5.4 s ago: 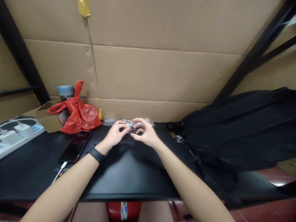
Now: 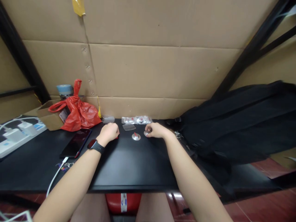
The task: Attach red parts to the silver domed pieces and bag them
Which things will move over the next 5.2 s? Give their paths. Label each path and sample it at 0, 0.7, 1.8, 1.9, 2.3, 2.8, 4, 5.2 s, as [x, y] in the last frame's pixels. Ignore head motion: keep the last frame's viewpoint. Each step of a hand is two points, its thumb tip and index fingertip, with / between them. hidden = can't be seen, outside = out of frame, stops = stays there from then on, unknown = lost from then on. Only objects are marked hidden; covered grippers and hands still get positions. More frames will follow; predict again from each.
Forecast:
silver domed piece: [136, 137] [136, 137] [136, 137] [136, 137] [136, 137] [136, 137] [130, 126] [141, 130]
silver domed piece: [148, 133] [133, 122] [121, 116] [120, 117] [115, 120] [119, 134] [117, 125] hidden
small red part: [118, 136] [124, 124] [129, 123] [129, 124] [129, 125] hidden hidden hidden
small clear plastic bag: [129, 127] [129, 127] hidden hidden hidden hidden hidden [132, 132]
left hand: [117, 133]/[117, 136] [126, 127]/[127, 126] [128, 125]/[129, 125] [129, 126]/[130, 126] [129, 127]/[130, 127] [129, 135]/[130, 133] [127, 127]/[128, 128] [131, 140]/[131, 138]
right hand: [148, 137]/[146, 132] [137, 130]/[135, 124] [131, 124]/[129, 125] [131, 124]/[129, 126] [132, 127]/[132, 130] [131, 131]/[131, 133] [128, 126]/[131, 127] [140, 138]/[138, 132]

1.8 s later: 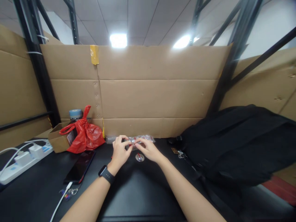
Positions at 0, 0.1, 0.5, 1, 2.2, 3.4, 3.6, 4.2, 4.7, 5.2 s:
silver domed piece: [140, 158] [140, 158] [140, 158] [140, 158] [134, 147] [145, 150] [146, 152] [143, 151] [141, 151] [139, 152]
silver domed piece: [135, 142] [134, 143] [130, 144] [130, 154] [130, 147] hidden hidden hidden hidden hidden
left hand: [132, 145]/[133, 146] [133, 147]/[134, 147] [133, 147]/[134, 147] [134, 155]/[134, 153] [132, 147]/[132, 148] [136, 161]/[135, 159] [137, 163]/[138, 158] [136, 168]/[139, 162] [135, 172]/[139, 163] [137, 171]/[139, 163]
right hand: [135, 144]/[134, 145] [135, 145]/[134, 146] [136, 147]/[136, 150] [135, 152]/[135, 153] [133, 147]/[135, 147] [145, 159]/[142, 152] [145, 161]/[143, 154] [142, 159]/[141, 152] [140, 159]/[140, 152] [137, 159]/[138, 153]

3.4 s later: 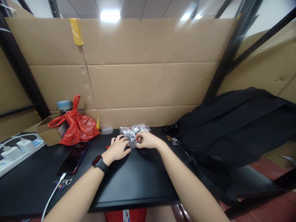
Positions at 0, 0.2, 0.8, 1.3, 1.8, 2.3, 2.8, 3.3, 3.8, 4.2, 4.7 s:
silver domed piece: [139, 139] [140, 141] [137, 141] [135, 141] [134, 141] [131, 142] [126, 139] stops
small clear plastic bag: [131, 142] [131, 142] [128, 141] [127, 141] stops
left hand: [130, 150]/[129, 149] [131, 152]/[132, 148] [130, 157]/[134, 151] [129, 161]/[133, 152] [130, 159]/[133, 152] [130, 161]/[133, 154] [128, 157]/[128, 155] [119, 146]/[122, 144] [120, 142]/[118, 145] [124, 145]/[125, 136] [122, 140]/[121, 134]
right hand: [139, 148]/[136, 142] [139, 150]/[137, 143] [136, 148]/[135, 142] [134, 148]/[134, 142] [132, 149]/[133, 142] [135, 145]/[134, 142] [131, 141]/[130, 140] [134, 147]/[130, 145] [130, 141]/[131, 142] [128, 143]/[126, 140] [131, 143]/[129, 137]

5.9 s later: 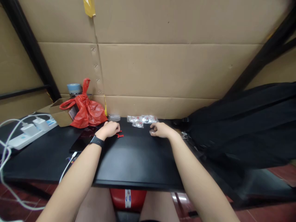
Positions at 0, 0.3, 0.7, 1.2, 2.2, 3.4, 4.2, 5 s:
silver domed piece: [153, 131] [149, 125] [138, 123] [137, 123] [132, 121] [136, 125] [134, 137] [134, 137]
silver domed piece: hidden [153, 133] hidden hidden hidden hidden [152, 132] [143, 121]
small red part: [120, 131] [129, 127] [134, 124] [134, 124] hidden [133, 126] [136, 134] [136, 134]
small red part: hidden hidden hidden hidden hidden hidden [116, 134] [129, 122]
left hand: [119, 130]/[119, 132] [129, 127]/[127, 127] [134, 125]/[134, 124] [133, 122]/[134, 124] [131, 122]/[132, 123] [136, 131]/[137, 122] [115, 135]/[117, 135] [129, 122]/[129, 123]
right hand: [152, 136]/[151, 129] [146, 131]/[146, 125] [135, 129]/[136, 120] [133, 128]/[135, 120] [131, 127]/[136, 122] [136, 125]/[136, 127] [151, 137]/[149, 128] [139, 125]/[141, 119]

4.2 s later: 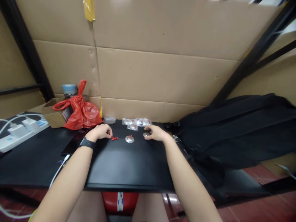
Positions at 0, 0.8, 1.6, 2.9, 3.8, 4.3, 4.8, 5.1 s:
silver domed piece: [129, 139] [129, 139] [129, 139] [137, 138] [137, 140] [131, 129] [130, 129] [139, 125]
silver domed piece: [147, 135] [138, 125] [130, 125] [130, 138] [126, 131] [127, 129] [127, 130] hidden
small red part: [111, 137] [124, 125] [129, 126] [131, 136] hidden hidden hidden hidden
left hand: [110, 138]/[111, 137] [125, 125]/[124, 126] [128, 126]/[129, 126] [132, 141]/[133, 136] [126, 132]/[126, 133] [128, 130]/[128, 131] [128, 129]/[128, 130] [120, 129]/[120, 129]
right hand: [145, 140]/[143, 131] [134, 129]/[136, 123] [130, 126]/[130, 127] [139, 135]/[139, 138] [139, 139]/[139, 140] [130, 129]/[131, 131] [129, 131]/[128, 125] [136, 124]/[138, 119]

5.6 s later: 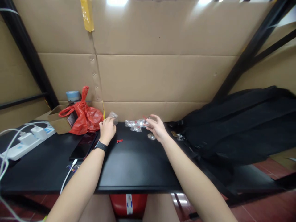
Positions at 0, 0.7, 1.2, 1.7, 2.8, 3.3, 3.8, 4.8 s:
silver domed piece: [148, 123] [149, 124] [145, 135] [141, 133] [137, 132] [136, 132] [137, 133] hidden
small clear plastic bag: [113, 117] [142, 137] [139, 135] [139, 137] [136, 133] [136, 133] [137, 133] hidden
left hand: [114, 125]/[116, 121] [134, 143]/[136, 143] [137, 146]/[141, 140] [137, 148]/[142, 143] [131, 141]/[133, 136] [131, 133]/[129, 136] [133, 137]/[136, 129] [124, 135]/[122, 134]
right hand: [147, 119]/[151, 116] [144, 130]/[145, 122] [145, 142]/[143, 134] [143, 139]/[140, 134] [141, 135]/[140, 136] [142, 132]/[141, 132] [139, 136]/[135, 131] unknown

